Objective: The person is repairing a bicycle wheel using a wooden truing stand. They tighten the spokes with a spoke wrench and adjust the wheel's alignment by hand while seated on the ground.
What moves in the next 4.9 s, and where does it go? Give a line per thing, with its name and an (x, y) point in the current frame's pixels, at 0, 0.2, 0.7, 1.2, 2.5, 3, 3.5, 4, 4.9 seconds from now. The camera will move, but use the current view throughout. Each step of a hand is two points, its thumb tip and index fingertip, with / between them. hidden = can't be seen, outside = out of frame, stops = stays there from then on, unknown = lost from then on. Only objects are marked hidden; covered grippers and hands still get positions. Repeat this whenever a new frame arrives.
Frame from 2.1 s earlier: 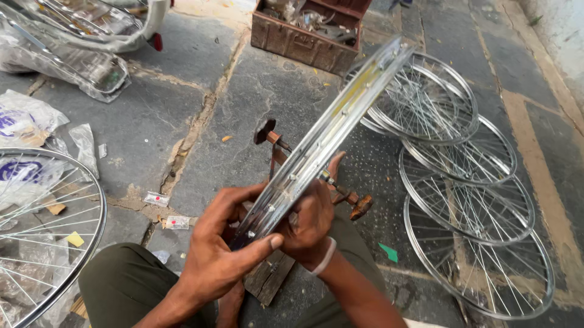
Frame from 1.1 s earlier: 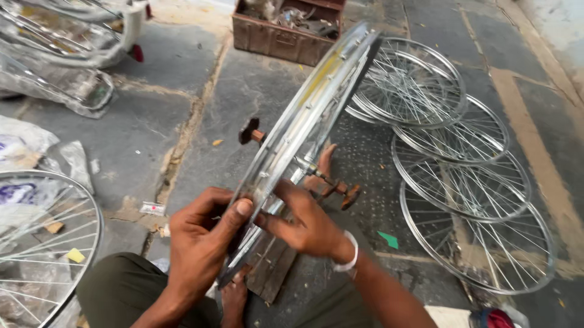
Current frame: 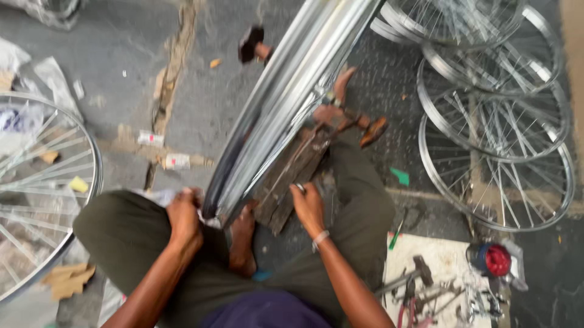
chrome spoked bicycle wheel: (297, 87) (290, 88) (289, 90) (295, 89) (304, 81) (289, 87) (299, 84) (324, 111) (320, 106)
small metal spoke wrench: (300, 188) (283, 186) (275, 191) (276, 191) (275, 192) (276, 193) hidden hidden hidden
left hand: (189, 182)/(199, 183) (190, 183)/(195, 183) (238, 221)/(230, 209) (241, 219)/(230, 211) (281, 155)/(245, 103) (243, 218)/(238, 210) (237, 232)/(214, 194) (261, 241)/(238, 203) (259, 236)/(241, 199)
right hand: (293, 184)/(300, 187) (267, 190)/(288, 187) (262, 187)/(279, 190) (262, 187)/(279, 194) (263, 191)/(278, 193) (261, 190)/(279, 199) (246, 215)/(246, 199) (262, 213)/(241, 175) (266, 201)/(254, 176)

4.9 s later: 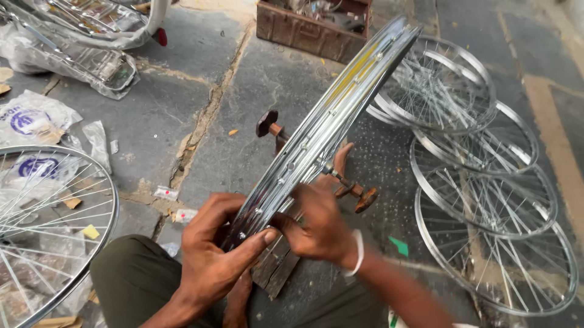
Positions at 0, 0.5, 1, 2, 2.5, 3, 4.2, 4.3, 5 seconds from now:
chrome spoked bicycle wheel: (317, 146) (324, 152) (318, 151) (318, 152) (317, 151) (316, 151) (326, 147) (324, 147) (303, 159)
small metal spoke wrench: hidden (289, 212) (286, 222) (287, 219) (285, 222) (290, 216) hidden hidden (287, 251)
left hand: (271, 236)/(259, 209) (275, 241)/(260, 207) (279, 239)/(259, 196) (268, 247)/(248, 198) (268, 248)/(252, 209) (278, 242)/(267, 208) (281, 239)/(270, 197) (282, 238)/(274, 196) (199, 242)/(209, 243)
right hand: (276, 213)/(269, 193) (282, 223)/(252, 196) (272, 216)/(277, 191) (274, 224)/(274, 197) (259, 220)/(270, 201) (276, 220)/(278, 204) (263, 231)/(283, 207) (266, 233)/(279, 206) (271, 249)/(289, 250)

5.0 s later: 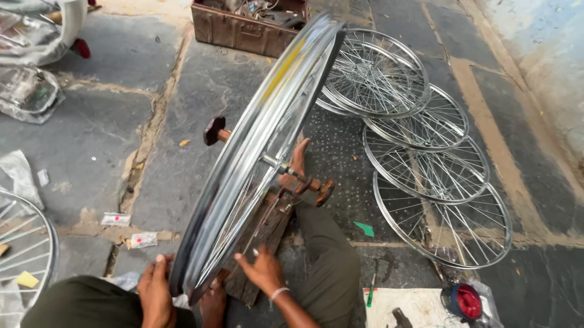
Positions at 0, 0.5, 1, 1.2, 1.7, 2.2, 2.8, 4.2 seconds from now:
chrome spoked bicycle wheel: (260, 158) (254, 158) (252, 158) (251, 155) (247, 153) (252, 155) (241, 151) (259, 176)
small metal spoke wrench: (255, 252) (242, 260) (241, 263) (242, 261) (238, 257) (240, 259) (238, 259) hidden
left hand: (158, 260)/(170, 260) (177, 296)/(174, 283) (202, 300)/(199, 290) (208, 295)/(204, 285) (198, 298)/(188, 284) (236, 188)/(203, 145) (204, 286)/(191, 273) (217, 297)/(195, 261)
right hand: (238, 254)/(258, 252) (228, 257)/(245, 261) (228, 259)/(244, 267) (227, 259)/(243, 269) (224, 256)/(240, 264) (227, 253)/(244, 258) (226, 253)/(243, 258) (223, 271)/(196, 255)

